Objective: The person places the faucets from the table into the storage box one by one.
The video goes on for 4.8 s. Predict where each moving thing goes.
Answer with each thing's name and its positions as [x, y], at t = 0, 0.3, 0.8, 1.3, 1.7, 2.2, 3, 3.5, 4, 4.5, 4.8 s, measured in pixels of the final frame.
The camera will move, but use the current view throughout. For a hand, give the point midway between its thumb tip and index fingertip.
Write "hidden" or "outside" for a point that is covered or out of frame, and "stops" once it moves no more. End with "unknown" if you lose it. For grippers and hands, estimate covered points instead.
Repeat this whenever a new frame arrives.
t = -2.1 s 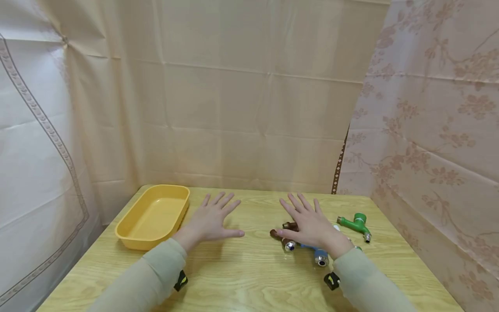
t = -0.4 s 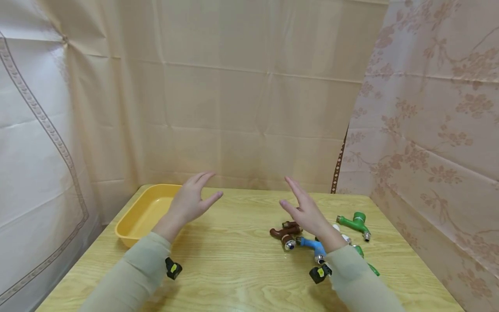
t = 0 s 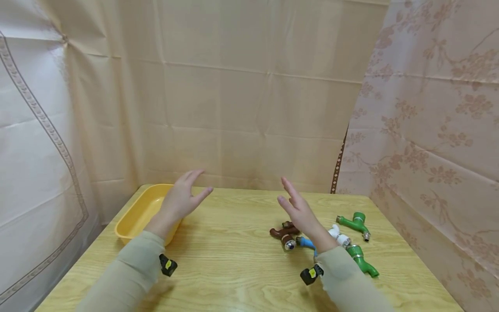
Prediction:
yellow plastic storage box: [152, 215] [152, 215] [152, 215] [152, 215] [152, 215] [152, 215] [152, 215] [155, 216] [156, 216] [157, 216] [162, 217]
left hand: [210, 179] [200, 176] [186, 171] [175, 172] [165, 172] [154, 179] [144, 190] [139, 196] unknown
right hand: [281, 186] [279, 186] [274, 182] [268, 183] [262, 186] [253, 189] [240, 195] [234, 198] unknown

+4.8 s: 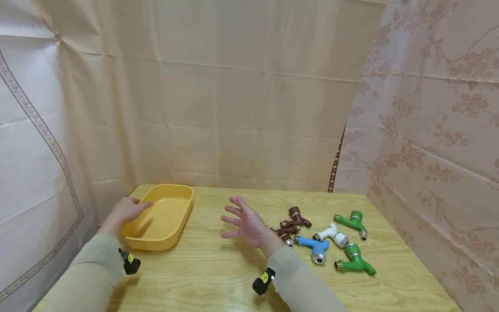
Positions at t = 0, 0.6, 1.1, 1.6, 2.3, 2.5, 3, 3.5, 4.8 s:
yellow plastic storage box: [159, 218] [173, 218] [187, 219] [198, 220] [214, 225] [219, 227] [229, 230] [238, 236] [243, 240]
left hand: [145, 203] [159, 204] [170, 207] [180, 210] [195, 213] [199, 215] [209, 217] [216, 222] [220, 223]
right hand: [233, 197] [241, 197] [248, 198] [256, 199] [268, 200] [271, 201] [278, 203] [287, 206] [291, 209]

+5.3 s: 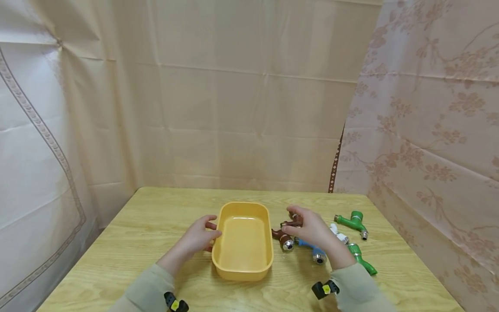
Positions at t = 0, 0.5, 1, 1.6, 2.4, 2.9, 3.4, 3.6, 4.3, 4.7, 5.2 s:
brown faucet: [283, 237] [283, 237] [283, 237] [283, 237] [282, 233] [282, 231] [285, 227] [287, 223] [295, 213] [287, 213] [272, 215]
right hand: [285, 217] [282, 223] [279, 228] [276, 239] [281, 238] [282, 236] [286, 232] [289, 228] [299, 217] [290, 220] [276, 223]

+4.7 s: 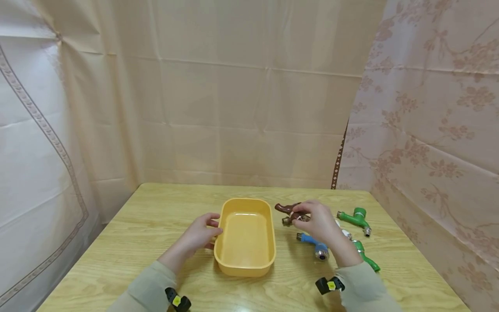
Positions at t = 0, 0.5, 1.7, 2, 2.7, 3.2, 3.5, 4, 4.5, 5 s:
brown faucet: [290, 210] [275, 212] [241, 240] [239, 246] [241, 252] stops
right hand: [293, 217] [279, 220] [248, 246] [246, 250] [243, 245] [260, 223] [278, 216] [300, 218] [313, 228] [315, 242]

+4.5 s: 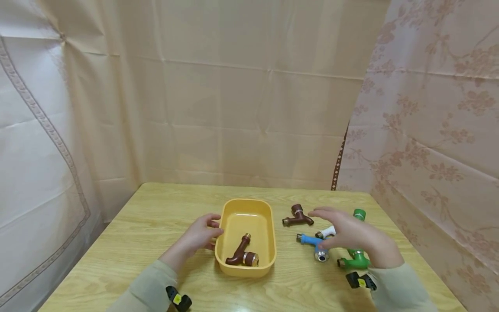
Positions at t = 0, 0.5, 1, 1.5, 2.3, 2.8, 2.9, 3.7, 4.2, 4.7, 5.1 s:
blue faucet: [315, 243] [315, 243] [315, 243] [315, 243] [313, 243] [314, 243] [315, 243] [314, 238] [315, 229] [315, 223] [313, 221]
right hand: [313, 229] [315, 243] [316, 249] [313, 252] [312, 249] [312, 249] [311, 249] [310, 243] [311, 232] [311, 227] [310, 225]

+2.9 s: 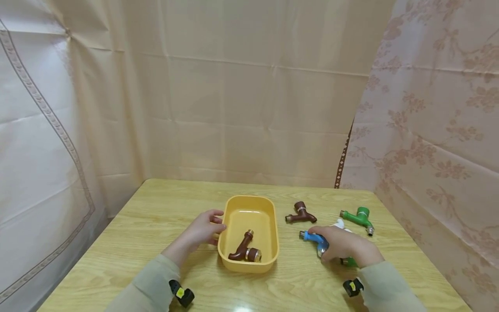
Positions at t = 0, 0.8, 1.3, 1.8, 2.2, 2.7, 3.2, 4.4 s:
blue faucet: [318, 239] [317, 235] [318, 225] [319, 219] [317, 218] [312, 214] [296, 207] [268, 202]
right hand: [314, 246] [313, 240] [314, 229] [314, 224] [313, 223] [308, 219] [292, 213] [264, 209]

